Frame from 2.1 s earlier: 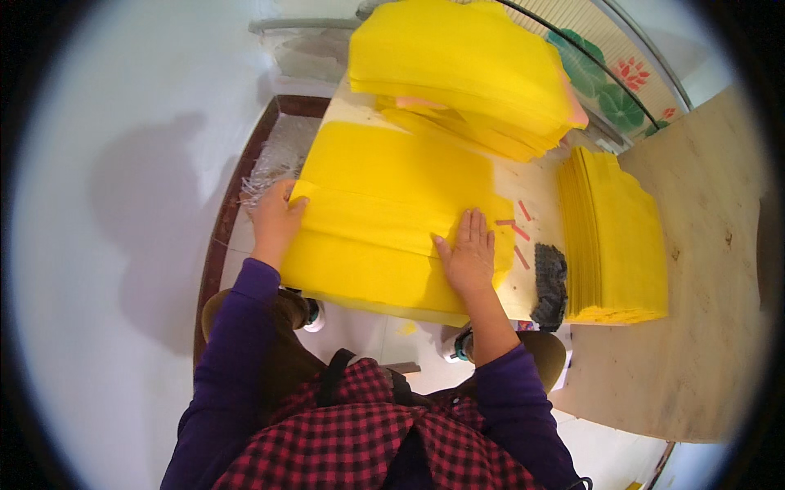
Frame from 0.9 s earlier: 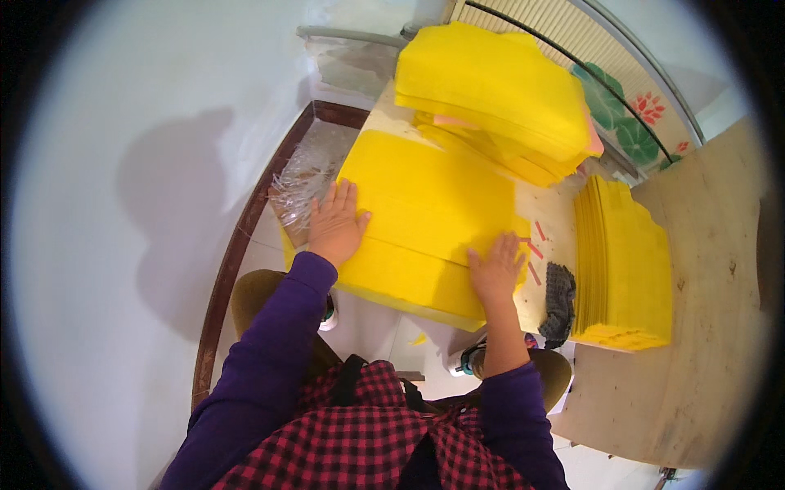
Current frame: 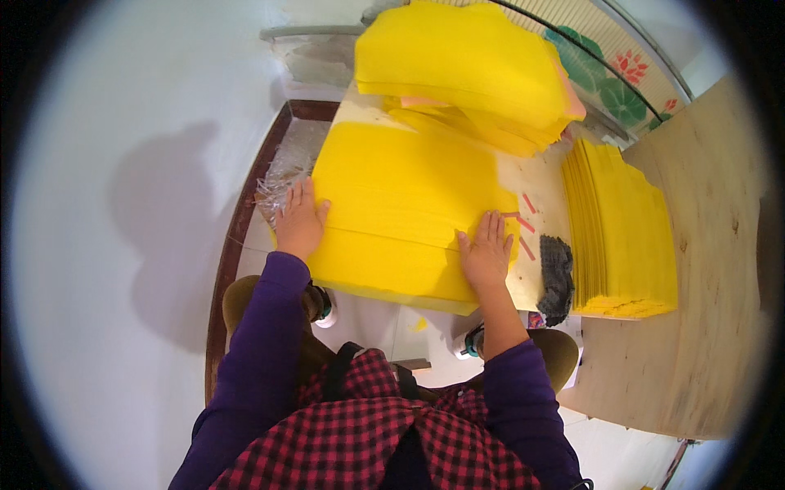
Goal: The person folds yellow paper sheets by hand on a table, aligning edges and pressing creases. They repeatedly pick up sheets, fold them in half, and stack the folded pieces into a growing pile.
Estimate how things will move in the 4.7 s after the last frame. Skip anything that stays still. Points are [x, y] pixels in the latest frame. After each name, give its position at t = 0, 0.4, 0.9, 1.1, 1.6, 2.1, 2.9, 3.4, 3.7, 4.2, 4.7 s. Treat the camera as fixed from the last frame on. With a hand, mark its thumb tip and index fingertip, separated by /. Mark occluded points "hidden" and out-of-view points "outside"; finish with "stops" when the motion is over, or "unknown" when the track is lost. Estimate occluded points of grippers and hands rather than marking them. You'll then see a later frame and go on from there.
thin bunch of yellow paper sheets: [407, 190] [407, 190] [407, 190] [407, 190] [408, 185] [399, 201] [400, 212] [399, 212] stops
left hand: [323, 204]/[303, 181] [402, 228]/[395, 196] [309, 215]/[307, 201] [311, 221]/[321, 220] [303, 197]/[308, 196] [291, 213]/[294, 204] [288, 220]/[292, 215] [288, 219]/[292, 214] [289, 220]/[293, 214] [292, 223]/[297, 217] [295, 224]/[300, 215]
right hand: [460, 235]/[490, 213] [416, 236]/[436, 205] [473, 263]/[479, 247] [485, 259]/[474, 252] [500, 237]/[487, 237] [491, 257]/[485, 254] [490, 279]/[493, 268] [474, 277]/[484, 262] [486, 274]/[490, 263] [503, 290]/[499, 282] [494, 278]/[482, 273]

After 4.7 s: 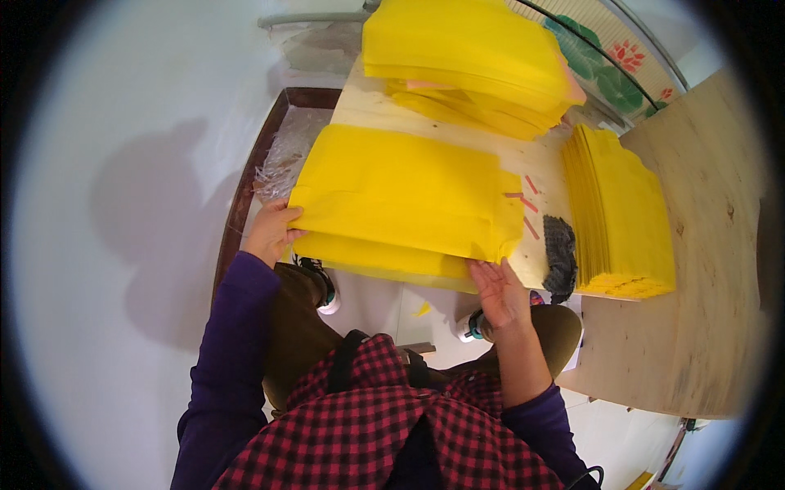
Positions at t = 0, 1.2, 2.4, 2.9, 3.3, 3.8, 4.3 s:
left hand: [300, 207]/[305, 199] [303, 206]/[309, 197] [322, 155]/[325, 156] [328, 155]/[332, 152] [325, 152]/[330, 146] [317, 166]/[320, 160] [320, 164]/[323, 146]
right hand: [501, 257]/[488, 253] [494, 237]/[485, 237] [488, 185]/[485, 186] [490, 174]/[488, 171] [491, 178]/[494, 173] [499, 191]/[497, 187] [498, 192]/[498, 187]

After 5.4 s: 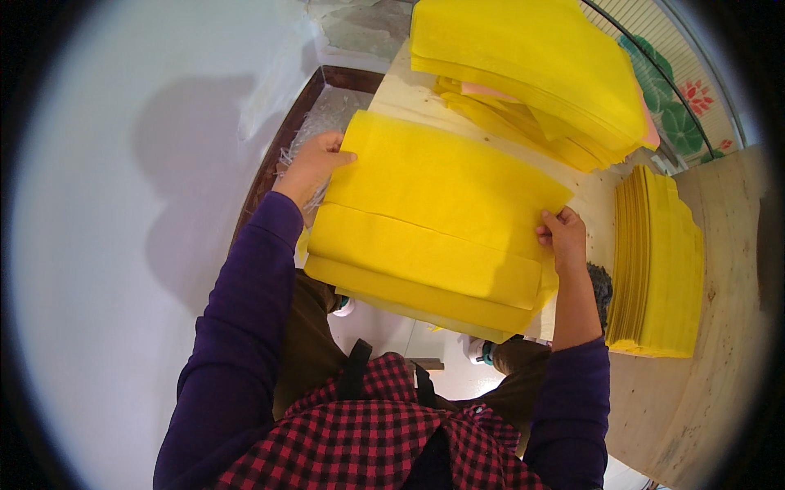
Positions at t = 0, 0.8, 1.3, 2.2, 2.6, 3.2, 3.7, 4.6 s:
thin bunch of yellow paper sheets: [434, 212] [434, 225] [435, 233] [431, 234] [433, 233] [437, 235] [440, 240] [433, 236]
left hand: [354, 159]/[355, 147] [338, 168]/[341, 157] [336, 179]/[339, 174] [328, 184]/[334, 182] [315, 167]/[324, 168] [422, 203]/[424, 176] [412, 224]/[418, 191] [414, 228]/[419, 194]
right hand: [544, 209]/[544, 211] [543, 237]/[544, 232] [536, 248]/[539, 244] [548, 251]/[542, 250] [546, 248]/[539, 243] [540, 246]/[536, 238] [562, 258]/[557, 240] [541, 241]/[541, 247]

